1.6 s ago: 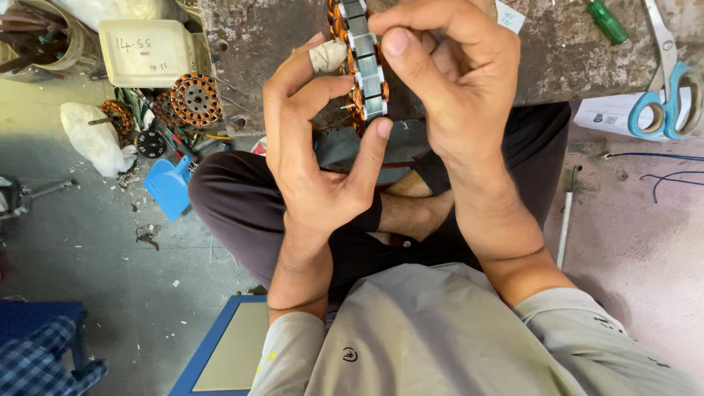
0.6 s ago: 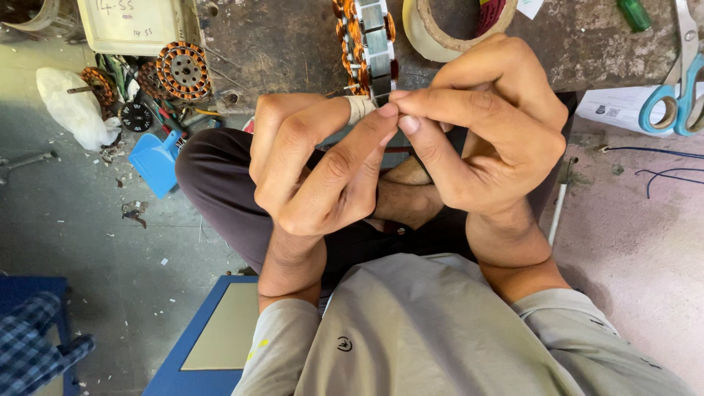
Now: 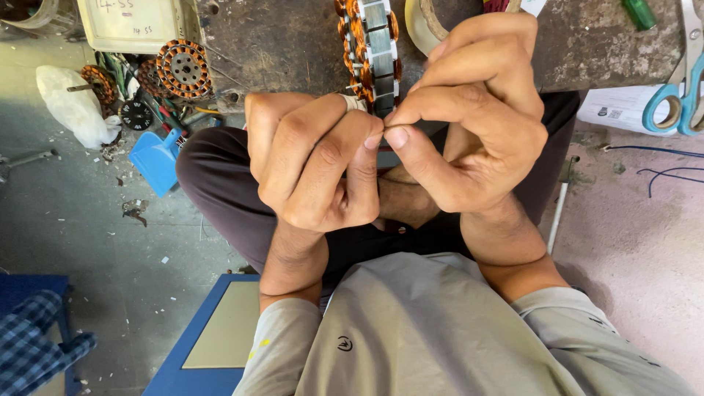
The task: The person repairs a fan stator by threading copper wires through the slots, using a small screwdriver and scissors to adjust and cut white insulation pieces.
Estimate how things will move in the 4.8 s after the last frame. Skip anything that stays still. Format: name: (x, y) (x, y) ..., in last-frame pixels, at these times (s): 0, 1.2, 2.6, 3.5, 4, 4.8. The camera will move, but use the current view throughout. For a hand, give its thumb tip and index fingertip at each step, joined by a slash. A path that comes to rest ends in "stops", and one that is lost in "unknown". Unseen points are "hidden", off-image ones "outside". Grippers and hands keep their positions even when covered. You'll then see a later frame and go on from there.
thin copper wire: (384, 123) (398, 61) (393, 64) (393, 67) (386, 60) (351, 70)
left hand: (384, 124)/(371, 116) (341, 75)/(330, 52) (346, 74)/(336, 67) (347, 72)/(335, 69) (347, 76)/(332, 66) (346, 69)/(332, 64)
right hand: (388, 131)/(399, 106) (409, 54)/(418, 46) (400, 59)/(412, 51) (397, 63)/(408, 53) (415, 66)/(406, 55) (407, 58)/(413, 54)

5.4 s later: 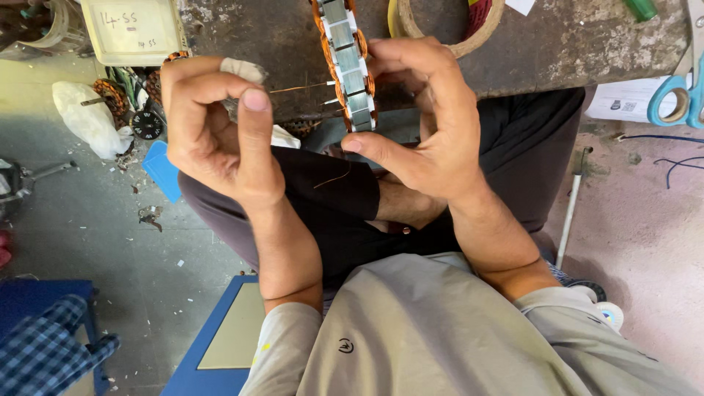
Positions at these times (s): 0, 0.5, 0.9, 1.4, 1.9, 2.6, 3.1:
thin copper wire: (295, 88) (315, 84) (322, 84) (315, 81) (303, 83) (303, 83) hidden
left hand: (259, 84)/(249, 84) (315, 88)/(301, 68) (317, 83)/(312, 84) (302, 81)/(294, 85) (327, 141)/(288, 118) (354, 136)/(336, 120) (327, 111)/(311, 99)
right hand: (345, 142)/(386, 46) (346, 146)/(379, 64) (342, 148)/(377, 78) (348, 146)/(382, 73) (345, 137)/(394, 49) (370, 120)/(400, 55) (380, 120)/(410, 56)

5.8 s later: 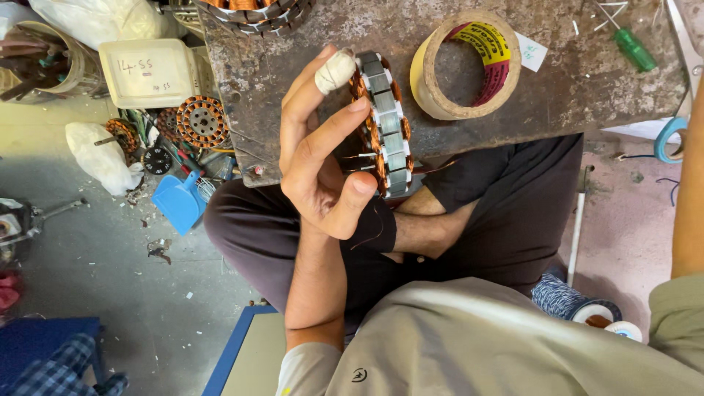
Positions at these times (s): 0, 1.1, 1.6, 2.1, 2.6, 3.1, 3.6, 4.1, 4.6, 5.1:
copper-wound fan stator: (382, 123) (386, 123) (391, 137) (399, 144) (400, 142) (400, 140) (405, 139) (405, 141) (404, 144) (412, 152)
thin white insulation sleeve: hidden hidden hidden hidden (448, 176) (446, 175) (441, 169) (443, 176) (437, 170) (437, 164)
left hand: (368, 180)/(362, 104) (370, 165)/(360, 106) (376, 171)/(363, 112) (379, 180)/(357, 128) (391, 182)/(371, 152) (396, 185)/(376, 157) (408, 200)/(392, 145) (415, 199)/(393, 142) (418, 198)/(393, 144) (423, 192)/(400, 142)

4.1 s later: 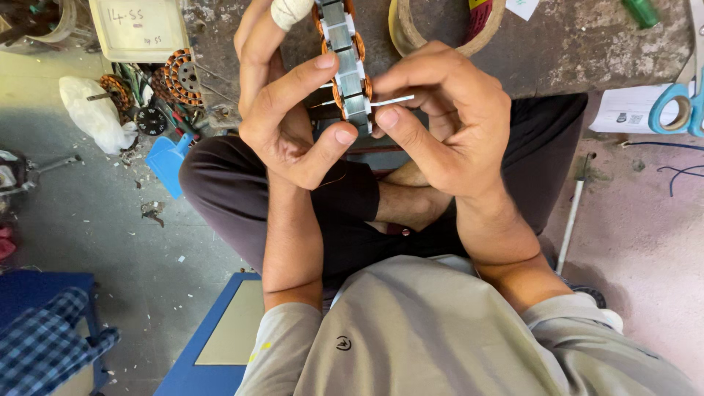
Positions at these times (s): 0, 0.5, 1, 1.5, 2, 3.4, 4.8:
copper-wound fan stator: (344, 59) (346, 67) (354, 76) (353, 70) (354, 71) (349, 76) (349, 76)
thin white insulation sleeve: (387, 102) (382, 98) (381, 95) (378, 93) (358, 95) hidden hidden
left hand: (357, 129)/(332, 61) (365, 132)/(333, 64) (370, 126)/(337, 59) (369, 122)/(337, 55) (370, 125)/(338, 56) (402, 160)/(394, 184) (391, 142)/(366, 164)
right hand: (387, 104)/(388, 84) (384, 96)/(385, 83) (395, 94)/(401, 79) (388, 93)/(395, 79) (392, 92)/(399, 77) (380, 157)/(373, 144) (374, 144)/(386, 131)

